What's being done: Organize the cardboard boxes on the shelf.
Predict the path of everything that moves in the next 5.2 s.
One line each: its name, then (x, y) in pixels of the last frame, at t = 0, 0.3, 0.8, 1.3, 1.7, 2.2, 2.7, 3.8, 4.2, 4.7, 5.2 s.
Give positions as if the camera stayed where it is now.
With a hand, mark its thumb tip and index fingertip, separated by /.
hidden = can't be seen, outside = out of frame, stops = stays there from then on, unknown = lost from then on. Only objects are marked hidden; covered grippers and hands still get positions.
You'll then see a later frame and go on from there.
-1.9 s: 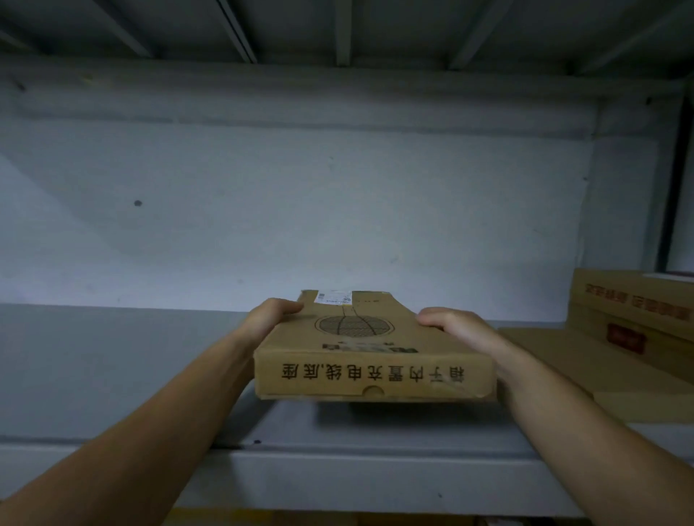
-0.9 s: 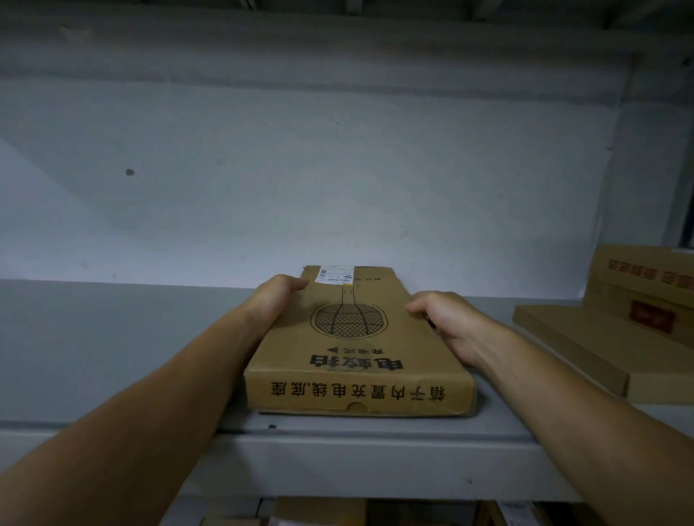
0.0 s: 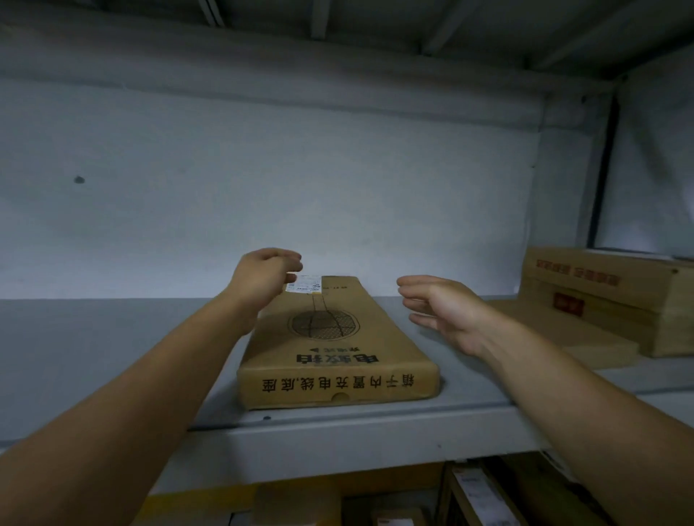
small flat cardboard box: (564, 334) (564, 334) (564, 334) (596, 333) (547, 314) (525, 292) (536, 297) (527, 259) (515, 272) (488, 311) (479, 323)
left hand: (295, 261)/(304, 259) (394, 248)/(401, 247) (530, 304)/(525, 309) (533, 313)/(518, 343) (501, 281)/(475, 288) (488, 248)/(480, 255) (518, 297)/(507, 268) (480, 270)/(461, 234) (468, 270)/(453, 241) (453, 301)/(442, 295) (443, 304)/(440, 307)
right hand: (397, 292)/(394, 282) (447, 274)/(439, 265) (563, 286)/(548, 277) (569, 305)/(551, 309) (526, 290)/(510, 288) (515, 264)/(488, 277) (543, 250)/(498, 275) (530, 273)/(532, 243) (520, 279)/(515, 255) (496, 313)/(481, 301) (490, 314)/(476, 309)

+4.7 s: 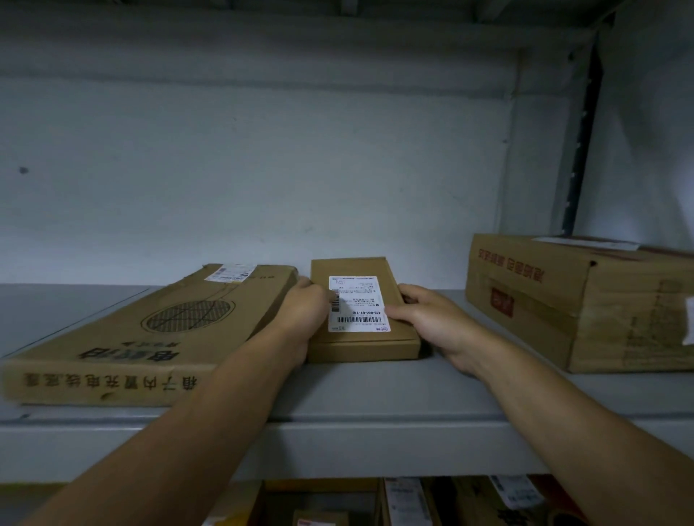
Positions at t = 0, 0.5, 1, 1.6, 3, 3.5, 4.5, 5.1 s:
small flat cardboard box: (360, 308) (348, 321) (341, 325) stops
cardboard box with red stripe: (586, 300) (586, 300) (586, 300) (586, 300) (534, 289) (527, 249) (549, 211) (567, 217)
left hand: (332, 295)/(331, 288) (320, 298)/(322, 302) (331, 263)/(343, 254) (474, 258)/(484, 259) (480, 236)/(480, 253) (470, 255)/(467, 220) (490, 283)/(468, 219) (515, 258)/(474, 204)
right hand: (383, 310)/(373, 296) (373, 311)/(365, 305) (393, 292)/(383, 288) (576, 212)/(558, 200) (589, 235)/(575, 249) (596, 267)/(593, 235) (636, 284)/(651, 249) (665, 260)/(667, 217)

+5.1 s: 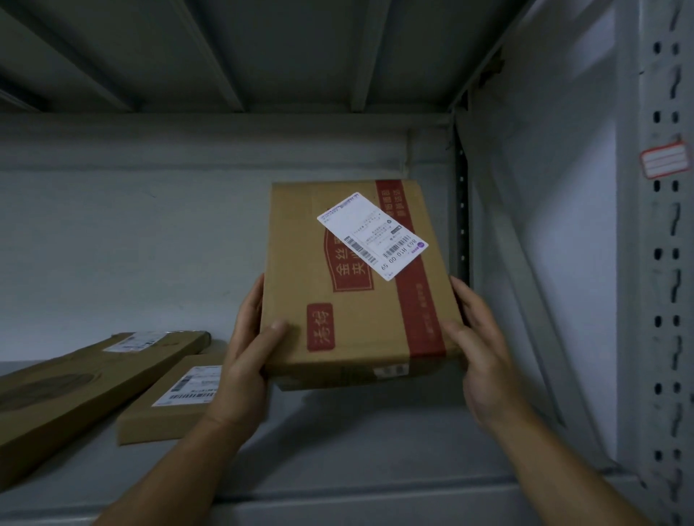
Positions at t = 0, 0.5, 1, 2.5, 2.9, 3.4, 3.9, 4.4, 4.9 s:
cardboard box with red stripe: (358, 282) (361, 324) (360, 357) (352, 370) (352, 370) (352, 370) hidden hidden hidden
left hand: (293, 325)/(276, 273) (320, 312)/(275, 277) (307, 329)/(285, 309) outside outside outside outside outside outside
right hand: (442, 319)/(444, 278) (432, 305)/(439, 273) (414, 324)/(413, 309) outside outside outside outside outside outside

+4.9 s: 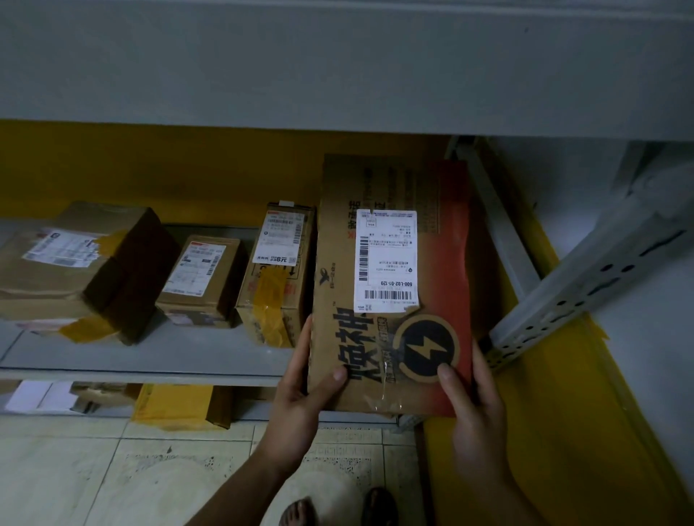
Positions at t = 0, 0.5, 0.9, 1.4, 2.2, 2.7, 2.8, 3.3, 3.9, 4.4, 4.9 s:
red and brown box with lightning logo: (393, 285) (392, 278) (396, 265) (408, 251) (419, 252) stops
narrow box with yellow tape: (278, 272) (278, 272) (278, 272) (278, 272) (278, 272) (278, 272) (278, 272) (275, 270) (272, 278) (269, 285) (269, 285)
left hand: (347, 370)/(313, 316) (356, 330)/(325, 290) (362, 284)/(339, 261) (377, 262)/(350, 245) (291, 269)/(299, 253) (229, 269)/(229, 255) (240, 276)/(234, 264) (248, 288)/(250, 276) (237, 331)/(237, 299) (226, 358)/(226, 318) (222, 357)/(222, 317)
right hand: (440, 369)/(455, 329) (443, 320)/(454, 295) (449, 275)/(458, 258) (456, 256)/(470, 240) (351, 265)/(339, 252) (276, 277)/(287, 252) (278, 278)/(306, 259) (276, 291)/(291, 280) (264, 333)/(294, 306) (254, 362)/(287, 319) (255, 366)/(282, 323)

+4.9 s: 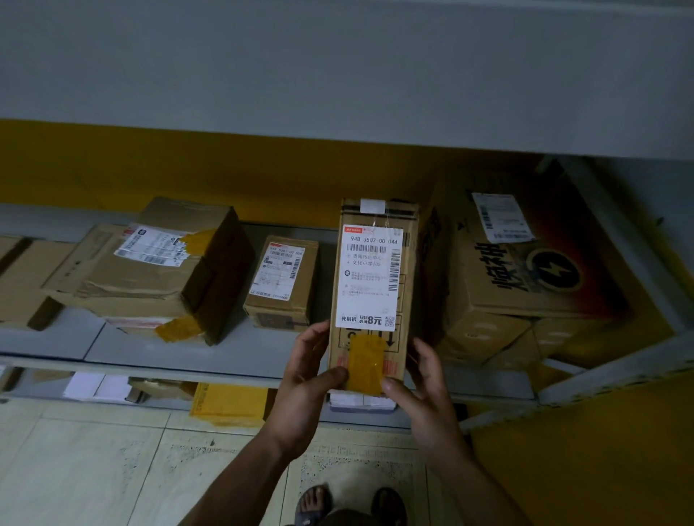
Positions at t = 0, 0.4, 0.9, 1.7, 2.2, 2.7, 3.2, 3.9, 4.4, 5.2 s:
narrow box with yellow tape: (373, 295) (379, 287) (389, 267) (393, 279) stops
left hand: (343, 372)/(336, 328) (352, 366)/(345, 318) (368, 324)/(360, 283) (374, 307)/(372, 286) (348, 313)/(350, 304) (297, 342)/(301, 334) (246, 311)/(232, 300) (251, 317)/(249, 307) (240, 335)/(240, 319) (205, 347)/(205, 316)
right hand: (383, 385)/(402, 339) (390, 372)/(409, 326) (404, 327)/(418, 300) (411, 317)/(420, 298) (414, 321)/(412, 296) (343, 348)/(333, 330) (300, 322)/(311, 302) (289, 320)/(305, 316) (290, 333)/(304, 322) (284, 351)/(296, 321)

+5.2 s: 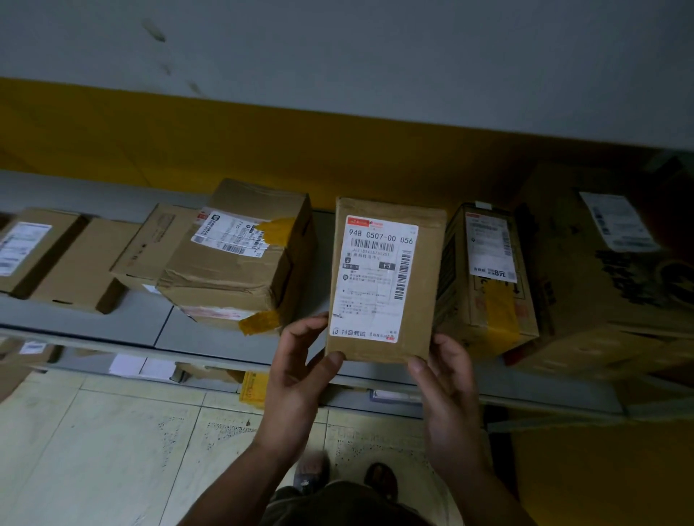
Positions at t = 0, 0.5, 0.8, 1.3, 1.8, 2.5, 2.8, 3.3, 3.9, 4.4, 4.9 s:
left hand: (339, 358)/(331, 323) (342, 353)/(333, 320) (342, 340)/(339, 318) (354, 317)/(351, 306) (358, 304)/(354, 295) (333, 311)/(331, 301) (326, 320)/(326, 313) (251, 317)/(261, 309) (145, 267)/(142, 252) (182, 259)/(182, 244) (176, 284)/(180, 259)
right hand: (411, 364)/(425, 332) (409, 358)/(424, 329) (413, 349)/(421, 326) (408, 311)/(418, 302) (399, 311)/(413, 298) (406, 322)/(406, 304) (381, 333)/(374, 317) (311, 324)/(308, 308) (257, 303)/(275, 294) (245, 273)/(265, 267) (252, 291)/(271, 276)

